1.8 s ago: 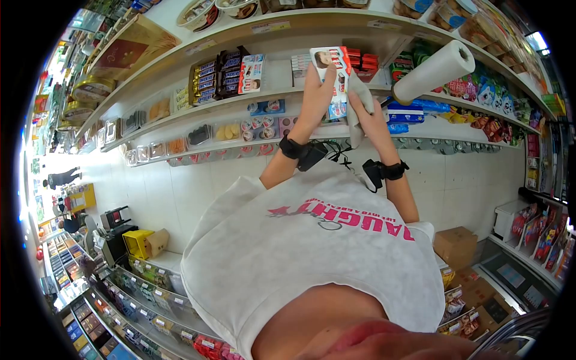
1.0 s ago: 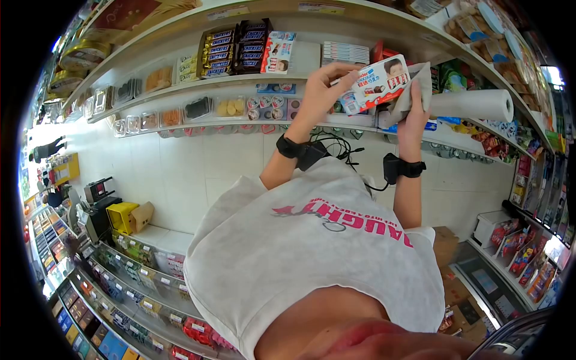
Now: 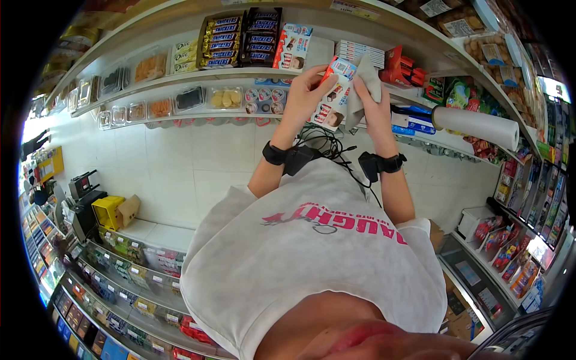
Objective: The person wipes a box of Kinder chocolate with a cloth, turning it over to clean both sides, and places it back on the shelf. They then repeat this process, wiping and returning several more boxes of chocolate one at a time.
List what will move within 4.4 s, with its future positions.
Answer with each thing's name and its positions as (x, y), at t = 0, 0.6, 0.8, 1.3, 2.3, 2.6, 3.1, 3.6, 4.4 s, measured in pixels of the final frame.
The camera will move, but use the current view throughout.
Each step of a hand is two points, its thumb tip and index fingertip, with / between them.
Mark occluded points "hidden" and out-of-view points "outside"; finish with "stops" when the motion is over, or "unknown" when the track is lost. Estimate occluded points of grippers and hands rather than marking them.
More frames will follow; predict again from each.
grey cleaning cloth: (365, 83) (354, 65) (353, 65) (321, 71) (303, 60) (310, 66) (376, 83) (378, 83) (386, 81)
Kinder chocolate box: (334, 94) (330, 97) (329, 95) (299, 60) (289, 46) (294, 43) (295, 49) stops
Kinder chocolate box: hidden hidden hidden hidden hidden hidden (361, 64) (361, 63) (373, 69)
left hand: (336, 78)/(334, 70) (339, 94)/(337, 83) (332, 91)/(331, 82) (298, 59)/(291, 55) (289, 55)/(280, 45) (286, 55)/(278, 45) (344, 70)/(339, 59) (348, 68)/(342, 55) (381, 82)/(378, 71)
right hand: (358, 79)/(358, 75) (349, 69)/(353, 57) (346, 67)/(350, 59) (312, 83)/(319, 72) (300, 69)/(307, 56) (307, 74)/(311, 61) (377, 76)/(380, 71) (378, 76)/(384, 68) (383, 82)/(387, 74)

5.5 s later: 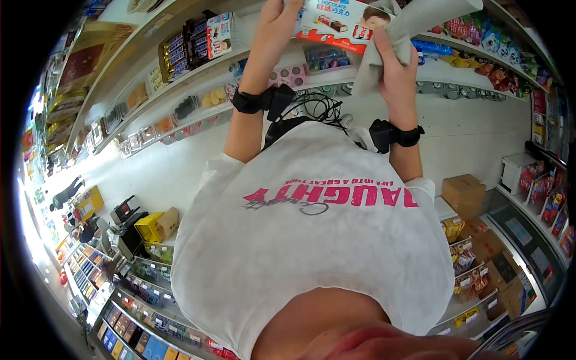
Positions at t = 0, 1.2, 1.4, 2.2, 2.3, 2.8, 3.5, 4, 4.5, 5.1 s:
grey cleaning cloth: (389, 47) (382, 33) (380, 27) (348, 54) (350, 57) (341, 45) (363, 25) (340, 40) (294, 41) (248, 54)
Kinder chocolate box: (340, 24) (365, 82) (360, 77) (324, 20) (320, 20) (305, 15) (343, 33) (299, 22) (254, 24) (224, 45)
left hand: outside/(304, 3) (385, 63)/(384, 53) (376, 61)/(377, 61) (323, 15)/(312, 7) (321, 14)/(314, 9) (311, 5)/(300, 4) (327, 17)/(337, 24) (288, 5)/(290, 3) (239, 18)/(237, 15) (211, 42)/(204, 42)
right hand: (377, 34)/(377, 26) (379, 33)/(384, 26) (375, 30)/(375, 25) (342, 47)/(339, 40) (341, 52)/(336, 45) (341, 55)/(342, 34) (356, 19)/(374, 3) (332, 30)/(332, 26) (286, 34)/(286, 29) (230, 49)/(239, 43)

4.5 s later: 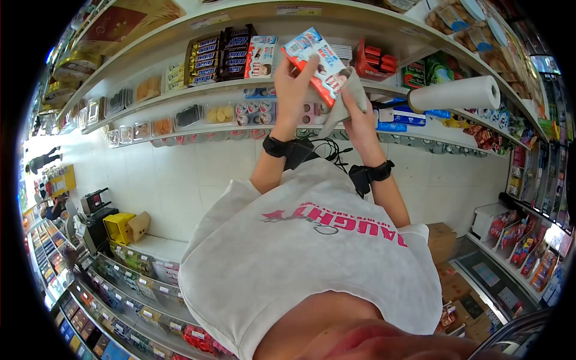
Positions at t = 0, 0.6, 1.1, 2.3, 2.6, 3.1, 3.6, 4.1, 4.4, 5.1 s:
grey cleaning cloth: (349, 97) (300, 92) (271, 61) (323, 71) (341, 77) (343, 77) (351, 73) (365, 71) (349, 71) (334, 83)
Kinder chocolate box: (318, 67) (276, 73) (260, 50) (260, 51) stops
Kinder chocolate box: hidden hidden hidden hidden (330, 60) (329, 59) (329, 62) (324, 63) (320, 63) (296, 61)
left hand: (316, 59)/(311, 54) (268, 67)/(255, 62) (259, 64)/(245, 55) (258, 56)/(245, 49) (311, 54)/(304, 48) (319, 61)/(313, 59) (316, 58)/(307, 58) (306, 42)/(303, 45) (306, 40)/(303, 43) (283, 56)/(274, 43)
right hand: (348, 90)/(343, 82) (287, 82)/(291, 78) (265, 69)/(271, 58) (319, 73)/(325, 64) (333, 74)/(347, 60) (340, 69)/(349, 58) (350, 64)/(352, 57) (376, 64)/(372, 61) (356, 57)/(351, 58) (330, 69)/(332, 65)

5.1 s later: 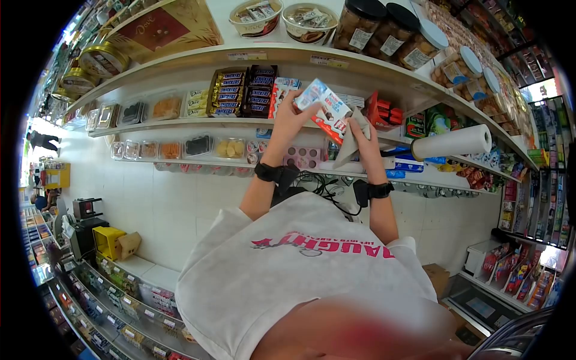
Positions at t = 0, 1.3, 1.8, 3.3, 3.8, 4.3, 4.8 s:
grey cleaning cloth: (355, 133) (401, 137) (423, 157) (416, 157) (389, 146) (359, 129) (334, 127)
Kinder chocolate box: (326, 110) (380, 116) (403, 150) (399, 137) (372, 116) (334, 105) (307, 100)
left hand: (318, 105)/(308, 91) (388, 119)/(368, 97) (419, 150)/(412, 150) (405, 133)/(398, 123) (387, 115)/(390, 116) (338, 92)/(335, 90) (314, 93)/(309, 89)
right hand: (354, 120)/(353, 116) (394, 139)/(399, 128) (425, 152)/(428, 137) (415, 154)/(412, 143) (382, 149)/(392, 123) (359, 124)/(356, 119) (343, 113)/(335, 110)

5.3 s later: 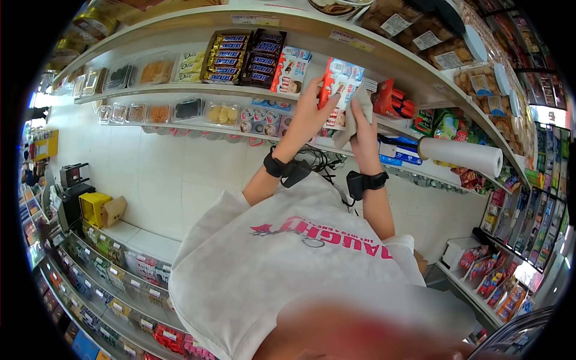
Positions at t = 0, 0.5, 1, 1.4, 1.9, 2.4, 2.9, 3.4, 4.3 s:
grey cleaning cloth: (358, 110) (342, 86) (309, 76) (302, 76) (324, 76) (333, 88) (365, 104) (363, 104) (374, 114)
Kinder chocolate box: (340, 93) (316, 104) (295, 65) (291, 63) (290, 68) stops
Kinder chocolate box: hidden hidden hidden hidden hidden hidden (355, 84) (352, 86) (348, 96)
left hand: (339, 99)/(329, 79) (320, 99)/(313, 75) (291, 68)/(279, 56) (286, 68)/(280, 55) (287, 66)/(279, 54) (284, 55)/(274, 45) (342, 88)/(334, 82) (343, 88)/(337, 82) (341, 79)/(331, 78)
right hand: (355, 101)/(352, 95) (336, 93)/(344, 77) (305, 88)/(316, 71) (301, 89)/(310, 73) (321, 84)/(323, 76) (336, 90)/(334, 87) (367, 98)/(376, 91) (366, 97)/(373, 90) (382, 113)/(379, 109)

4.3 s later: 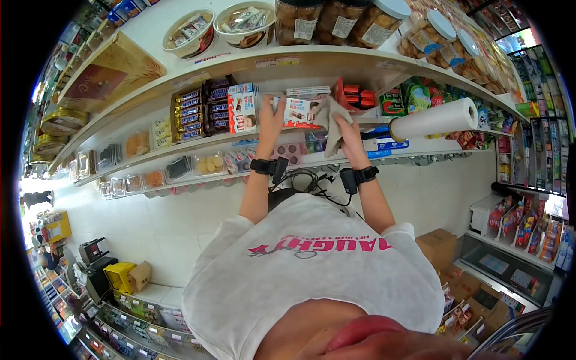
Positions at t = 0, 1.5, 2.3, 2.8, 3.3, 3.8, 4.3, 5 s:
grey cleaning cloth: (330, 119) (403, 123) (390, 142) (378, 150) (380, 157) (397, 147) (399, 128) (381, 138)
Kinder chocolate box: (299, 112) (383, 160) (392, 135) (365, 127) (380, 131) (373, 180) (401, 156) (401, 172)
left hand: (285, 100)/(277, 102) (384, 169)/(388, 134) (391, 158)/(392, 124) (365, 139)/(352, 108) (366, 133)/(387, 127) (388, 154)/(387, 152) (395, 164)/(409, 146) (402, 185)/(399, 165)
right hand: (336, 115)/(335, 111) (405, 131)/(402, 119) (397, 134)/(385, 121) (375, 153)/(371, 138) (380, 168)/(392, 139) (400, 148)/(401, 132) (419, 144)/(399, 127) (401, 152)/(384, 133)

